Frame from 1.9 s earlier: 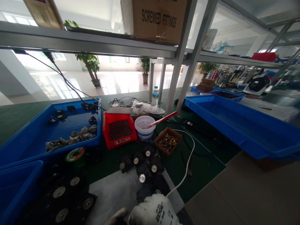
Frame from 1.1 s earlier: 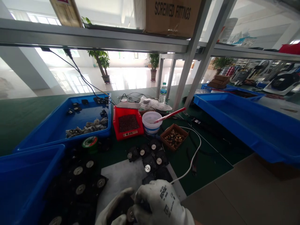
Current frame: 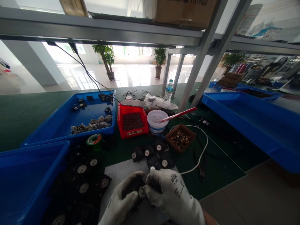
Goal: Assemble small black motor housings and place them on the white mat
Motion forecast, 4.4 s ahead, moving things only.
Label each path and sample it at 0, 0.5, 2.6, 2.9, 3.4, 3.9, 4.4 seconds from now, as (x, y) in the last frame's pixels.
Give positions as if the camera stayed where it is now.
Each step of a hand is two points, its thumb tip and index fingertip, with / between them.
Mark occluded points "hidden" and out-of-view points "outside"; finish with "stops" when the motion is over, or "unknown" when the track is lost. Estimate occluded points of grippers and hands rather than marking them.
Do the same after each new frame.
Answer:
black square motor housing: (136, 189) (136, 190) outside outside outside outside outside
left hand: (137, 188)/(141, 174) (138, 190)/(142, 175) outside/(127, 217) unknown
right hand: (146, 187)/(147, 190) (145, 188)/(147, 190) outside outside outside outside outside

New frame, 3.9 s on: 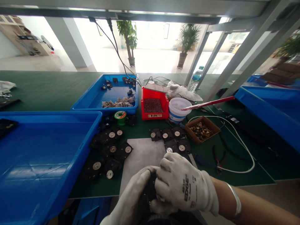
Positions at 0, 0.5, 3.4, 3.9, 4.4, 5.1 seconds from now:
black square motor housing: (149, 194) (150, 190) (138, 171) (137, 168) (143, 174) (141, 179)
left hand: (156, 172)/(165, 175) (147, 167)/(161, 176) (136, 162)/(140, 157) (139, 180)/(136, 164) unknown
right hand: (146, 202)/(162, 191) (151, 196)/(161, 197) unknown

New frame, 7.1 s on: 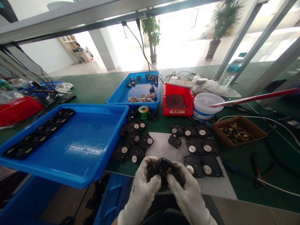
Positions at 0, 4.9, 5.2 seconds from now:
black square motor housing: (164, 170) (239, 122) (230, 156)
left hand: (158, 175)/(158, 163) (246, 127)/(228, 120) (234, 167)/(228, 157)
right hand: (166, 172)/(165, 167) (259, 168)/(288, 151) (226, 165)/(237, 140)

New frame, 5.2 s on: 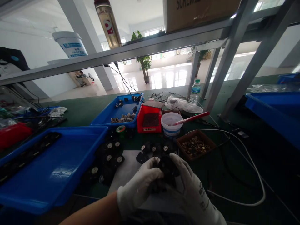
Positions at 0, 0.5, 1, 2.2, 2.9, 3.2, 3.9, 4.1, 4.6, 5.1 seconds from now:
black square motor housing: (168, 167) (157, 173) (150, 154) (147, 151) (148, 151) (149, 150) (151, 152) (150, 152) (152, 155) (151, 156)
small brass gear: hidden hidden hidden hidden hidden (202, 135) (193, 138) (191, 137) (155, 145) hidden
left hand: (165, 177)/(166, 169) (157, 188)/(159, 158) (154, 162)/(149, 144) (152, 155)/(145, 140) (153, 155)/(146, 141) (153, 155)/(146, 141) (155, 158)/(148, 142) (154, 158)/(147, 142) (157, 162)/(149, 144) (159, 166)/(150, 146)
right hand: (170, 177)/(171, 153) (160, 191)/(164, 156) (209, 147)/(205, 146) (201, 144)/(203, 142) (198, 143)/(201, 142) (200, 135)/(200, 138) (191, 137)/(194, 138) (191, 134)/(195, 135) (157, 148)/(155, 148) (158, 150)/(156, 148)

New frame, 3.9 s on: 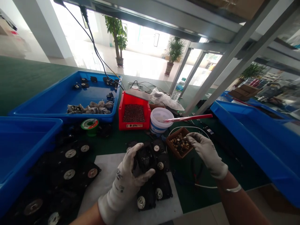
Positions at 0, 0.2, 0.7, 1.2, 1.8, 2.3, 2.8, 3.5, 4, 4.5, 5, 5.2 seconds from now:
small brass gear: (186, 137) (187, 137) (153, 150) hidden hidden (149, 154) stops
small brass gear: hidden hidden hidden hidden hidden hidden hidden (175, 141) (152, 156) hidden hidden hidden
left hand: (150, 165)/(141, 146) (149, 165)/(140, 146) (153, 170)/(143, 149) (155, 175)/(145, 151) (154, 173)/(144, 149) (150, 167)/(141, 147) (150, 167)/(141, 147) (152, 169)/(141, 148) (154, 174)/(143, 150) (156, 175)/(143, 151) (154, 175)/(145, 154) (152, 171)/(147, 156)
right hand: (186, 137)/(185, 137) (190, 135)/(189, 135) (156, 154)/(152, 153) (157, 156)/(152, 153) (177, 149)/(168, 147) (189, 142)/(185, 142) (178, 141)/(179, 139) (177, 142)/(174, 142) (155, 157)/(153, 158) (155, 162)/(151, 159) (154, 155)/(150, 148) (155, 155)/(152, 147)

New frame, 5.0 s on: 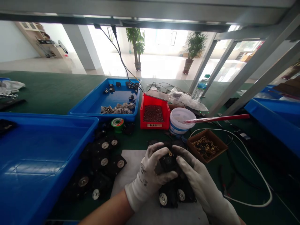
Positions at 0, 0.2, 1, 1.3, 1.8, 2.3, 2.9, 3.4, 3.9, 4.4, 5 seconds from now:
left hand: (177, 174)/(167, 152) (175, 170)/(169, 155) (169, 165)/(166, 164) (170, 165)/(168, 164) (167, 163)/(168, 163) (166, 163)/(167, 156) (167, 163)/(169, 153) (167, 164)/(167, 152) (167, 164)/(166, 150) (167, 164)/(166, 149) (171, 167)/(160, 143)
right hand: (177, 155)/(171, 147) (178, 154)/(173, 147) (176, 151)/(173, 144) (176, 151)/(172, 145) (176, 152)/(172, 145) (210, 142)/(206, 142) (196, 143)/(197, 140) (203, 142)/(202, 140) (199, 142)/(198, 140) (199, 142)/(199, 141) (184, 153)/(179, 152)

